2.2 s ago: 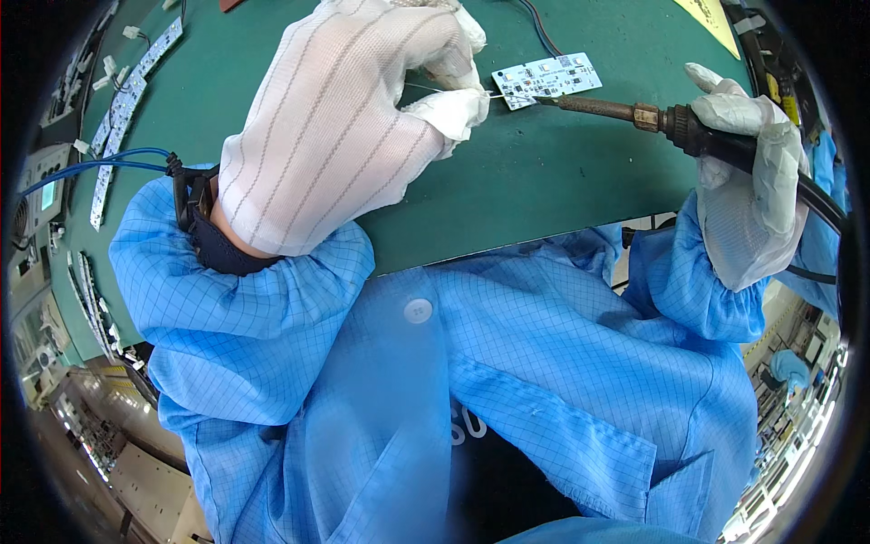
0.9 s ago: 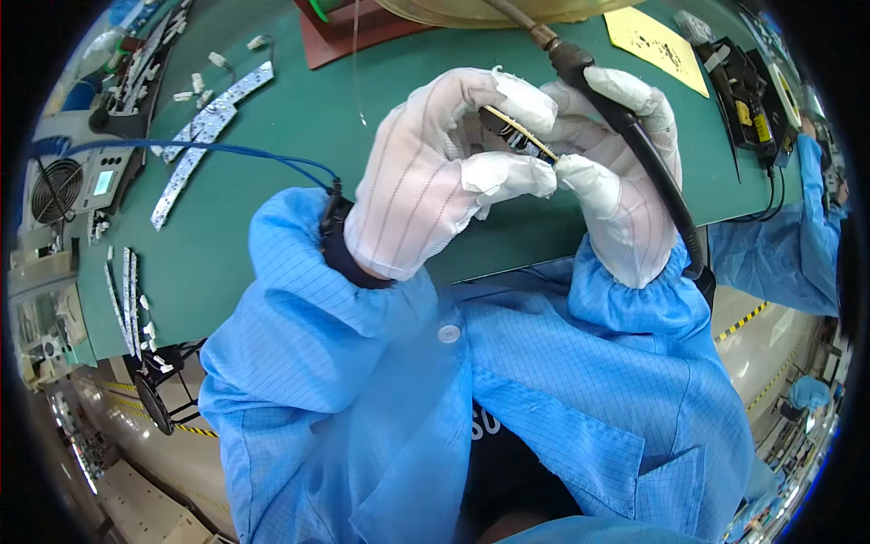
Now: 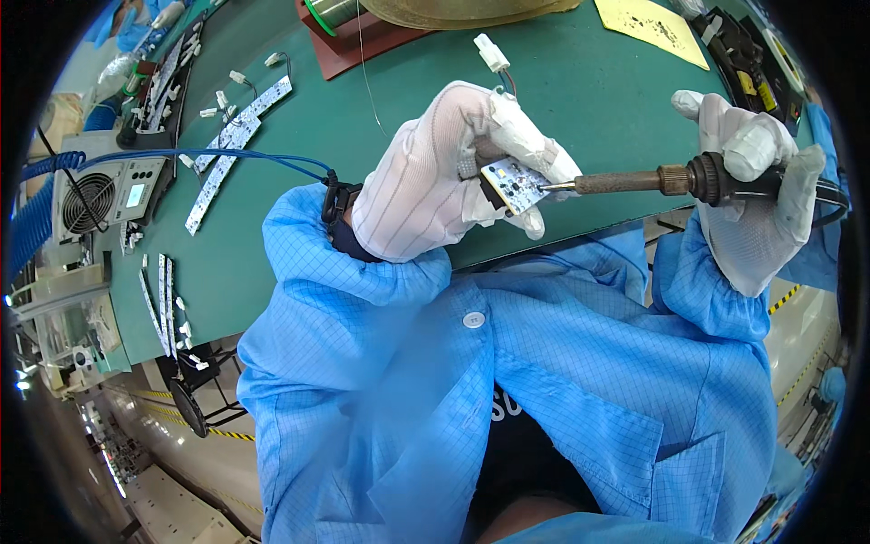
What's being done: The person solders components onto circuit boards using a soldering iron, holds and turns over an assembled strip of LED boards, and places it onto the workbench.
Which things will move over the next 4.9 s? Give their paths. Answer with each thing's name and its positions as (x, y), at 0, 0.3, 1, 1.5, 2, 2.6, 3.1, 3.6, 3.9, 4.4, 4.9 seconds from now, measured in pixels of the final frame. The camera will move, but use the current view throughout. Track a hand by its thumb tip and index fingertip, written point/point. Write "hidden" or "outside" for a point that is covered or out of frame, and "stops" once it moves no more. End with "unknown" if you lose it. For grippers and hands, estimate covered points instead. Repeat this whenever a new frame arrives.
soldering iron: (707, 178) (695, 177) (681, 173) (683, 175) (733, 124) (748, 43) (634, 39) (672, 58) (673, 62) (674, 69) (672, 70)
small LED board with connector: (517, 184) (515, 189) (511, 190) (509, 191) (501, 161) (487, 121) (513, 128) (542, 122) (545, 125) (546, 132) (548, 134)
left hand: (505, 141)/(509, 128) (519, 172)/(502, 138) (506, 163)/(524, 138) (512, 168)/(502, 145) (528, 215)/(501, 125) (454, 158)/(513, 68) (440, 174)/(506, 40) (525, 183)/(496, 83) (524, 181)/(497, 91) (526, 177)/(508, 110) (524, 186)/(510, 104)
right hand: (812, 164)/(731, 149) (807, 154)/(720, 156) (793, 149)/(701, 153) (804, 159)/(709, 148) (774, 131)/(756, 105) (757, 65)/(738, 33) (572, 160)/(642, 63) (584, 153)/(677, 92) (585, 155)/(674, 103) (587, 153)/(669, 109) (587, 156)/(664, 107)

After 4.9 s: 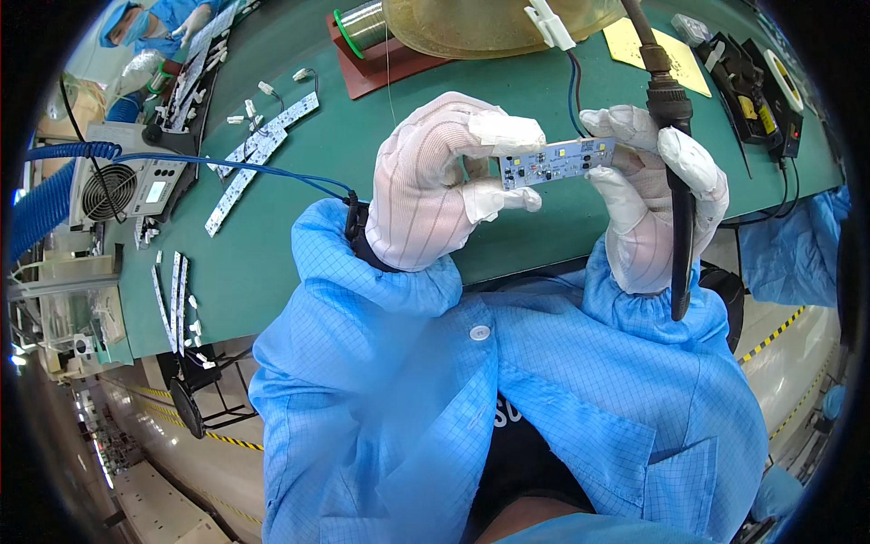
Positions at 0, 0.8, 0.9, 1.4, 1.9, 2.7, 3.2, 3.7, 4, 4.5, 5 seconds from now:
soldering iron: (667, 103) (650, 183) (662, 210) (636, 200) (632, 198) (636, 194) (674, 145) (674, 43) (758, 124) (605, 96) (563, 98)
small LED board with connector: (556, 162) (547, 160) (547, 160) (547, 160) (547, 160) (547, 160) (547, 160) (553, 152) (562, 142) (557, 157) (525, 158)
short piece of solder wire: hidden (514, 155) (518, 174) (520, 180) (526, 181) (516, 171) hidden hidden hidden hidden hidden
left hand: (533, 208)/(523, 134) (499, 164)/(492, 145) (506, 179)/(501, 160) (511, 185)/(505, 172) (509, 188)/(505, 172) (502, 173)/(500, 164) (526, 181)/(514, 119) (525, 176)/(529, 132) (530, 168)/(526, 110) (548, 202)/(532, 126) (542, 190)/(538, 145)
right hand: (590, 182)/(658, 138) (689, 239)/(665, 171) (717, 261)/(674, 193) (706, 201)/(652, 182) (705, 197)/(652, 184) (693, 207)/(651, 181) (718, 142)/(693, 128) (658, 36)/(642, 24) (748, 180)/(747, 140) (593, 173)/(619, 118) (582, 167)/(589, 114)

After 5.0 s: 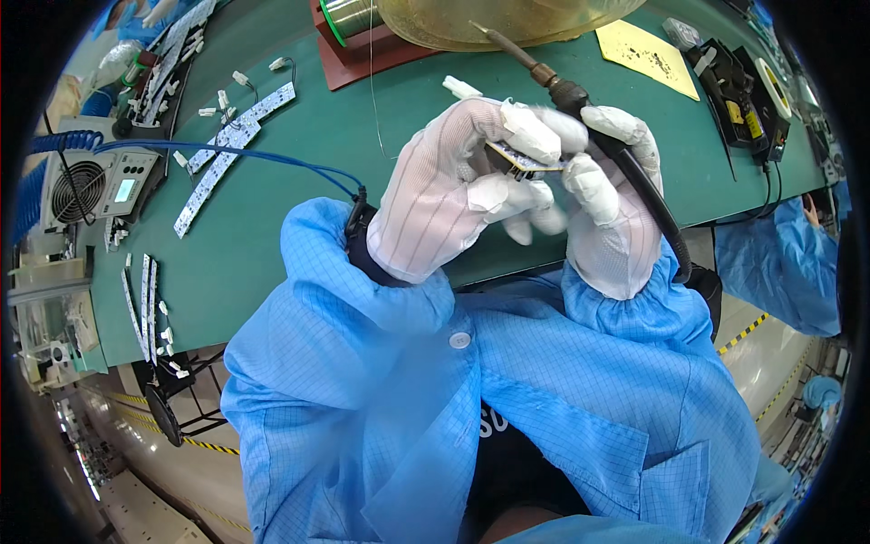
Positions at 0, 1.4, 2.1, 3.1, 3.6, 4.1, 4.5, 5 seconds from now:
soldering iron: (568, 97) (692, 222) (688, 225) (681, 258) (719, 193) (578, 89) (649, 92) (663, 99)
small LED board with connector: (525, 158) (521, 202) (524, 204) (527, 205) (516, 193) (506, 169) (548, 165) (550, 163)
left hand: (550, 195)/(543, 146) (524, 198)/(536, 171) (527, 206)/(529, 168) (535, 204)/(529, 176) (533, 195)/(516, 156) (512, 211)/(497, 134) (536, 226)/(520, 116) (526, 230)/(509, 120)
right hand: (585, 170)/(593, 114) (805, 246)/(711, 202) (806, 258)/(701, 210) (680, 294)/(658, 265) (795, 280)/(737, 185) (578, 198)/(577, 104) (573, 201)/(631, 119) (572, 172)/(590, 100)

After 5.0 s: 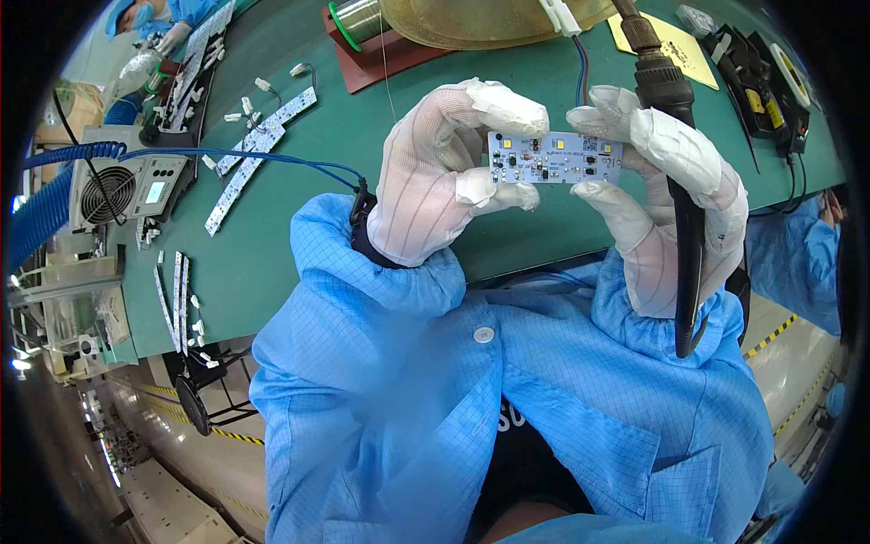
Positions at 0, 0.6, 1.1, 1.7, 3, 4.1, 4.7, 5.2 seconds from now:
soldering iron: (662, 86) (584, 90) (647, 182) (623, 192) (621, 187) (603, 92) (634, 80) (630, 80)
short piece of solder wire: hidden (470, 159) (499, 154) (506, 167) (505, 168) hidden hidden hidden
left hand: (533, 225)/(511, 117) (448, 157)/(454, 86) (496, 160)/(488, 138) (495, 173)/(494, 165) (500, 173)/(496, 166) (531, 205)/(523, 129) (537, 198)/(532, 125) (544, 203)/(526, 123)
right hand: (577, 165)/(585, 91) (577, 162)/(579, 106) (664, 254)/(659, 162) (669, 206)/(642, 166) (669, 204)/(639, 164) (575, 173)/(579, 129) (579, 194)/(607, 121) (580, 191)/(622, 99)

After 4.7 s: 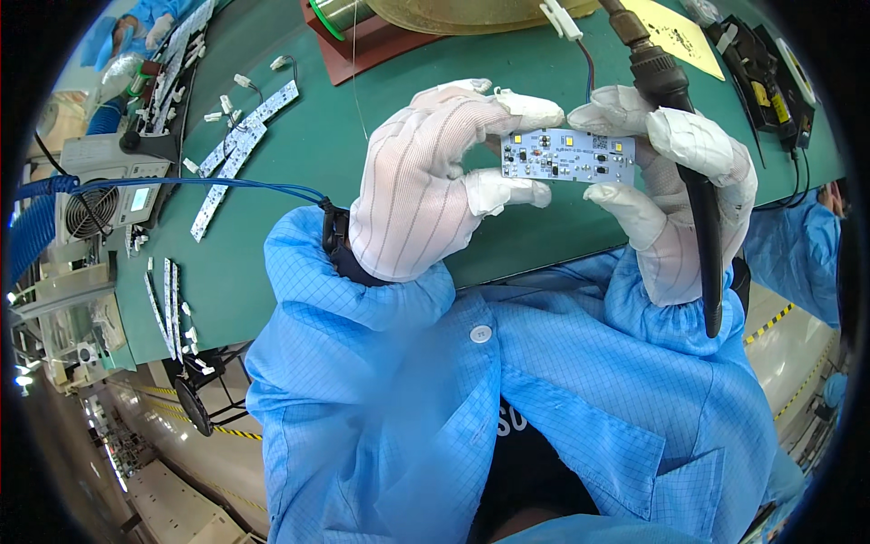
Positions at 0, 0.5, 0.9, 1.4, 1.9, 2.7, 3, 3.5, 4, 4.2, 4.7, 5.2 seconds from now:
soldering iron: (658, 73) (657, 74) (661, 95) (662, 99) hidden (700, 135) (695, 137) (705, 137) (694, 129) (693, 129) (702, 139) (682, 181)
LED board strip with connectors: (167, 307) (167, 307) (167, 307) (167, 307) (167, 307) (167, 307) (167, 307) (167, 307) (160, 313) (128, 349) (159, 291) (460, 251)
LED board strip with connectors: (224, 180) (224, 180) (224, 180) (224, 180) (224, 180) (224, 180) (233, 170) (247, 139) stops
left hand: (541, 199)/(535, 118) (548, 206)/(528, 115) (543, 207)/(531, 121) (560, 203)/(570, 122) (534, 201)/(539, 148) (305, 145)/(285, 117) (221, 201)/(207, 183) (167, 215)/(156, 207) (165, 321)/(156, 314) (126, 340)/(120, 339) (120, 309)/(113, 275) (368, 237)/(357, 191)
right hand: (590, 200)/(628, 120) (595, 200)/(647, 97) (588, 185)/(588, 133) (568, 192)/(565, 153) unknown

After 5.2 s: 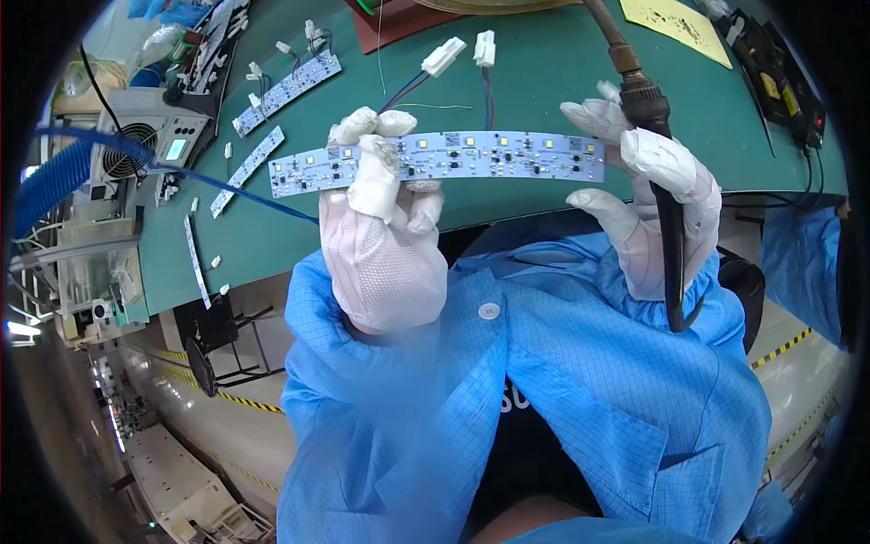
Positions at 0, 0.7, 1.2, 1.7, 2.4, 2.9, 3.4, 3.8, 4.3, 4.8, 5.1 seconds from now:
soldering iron: (644, 105) (650, 90) (667, 77) (669, 77) (666, 76) (657, 79) (678, 83) (679, 86) (677, 89) (654, 86) (655, 88)
LED board strip with connectors: (438, 155) (452, 174) (501, 144) (505, 143) (509, 147) (499, 151) (484, 167) (487, 164) (488, 166) (477, 178) (477, 179)
LED board strip with connectors: (247, 170) (247, 170) (251, 165) (240, 223) stops
LED board strip with connectors: (196, 261) (196, 261) (196, 261) (196, 261) (195, 243) (197, 226) stops
left hand: (364, 143)/(363, 114) (375, 217)/(333, 134) (248, 177)/(224, 161) (229, 198)/(230, 197) (212, 256)/(206, 252) (339, 256)/(277, 160) (400, 231)/(341, 173) (389, 218)/(344, 170) (393, 218)/(342, 171) (407, 264)/(339, 182) (418, 260)/(343, 182)
right hand: (576, 203)/(608, 142) (603, 184)/(650, 124) (628, 169)/(680, 106) (626, 163)/(676, 104) (632, 162)/(678, 101) (629, 166)/(673, 100) (632, 170)/(683, 107) (631, 172)/(684, 108) (633, 173)/(685, 112) (629, 158)/(661, 106) (629, 156)/(659, 105)

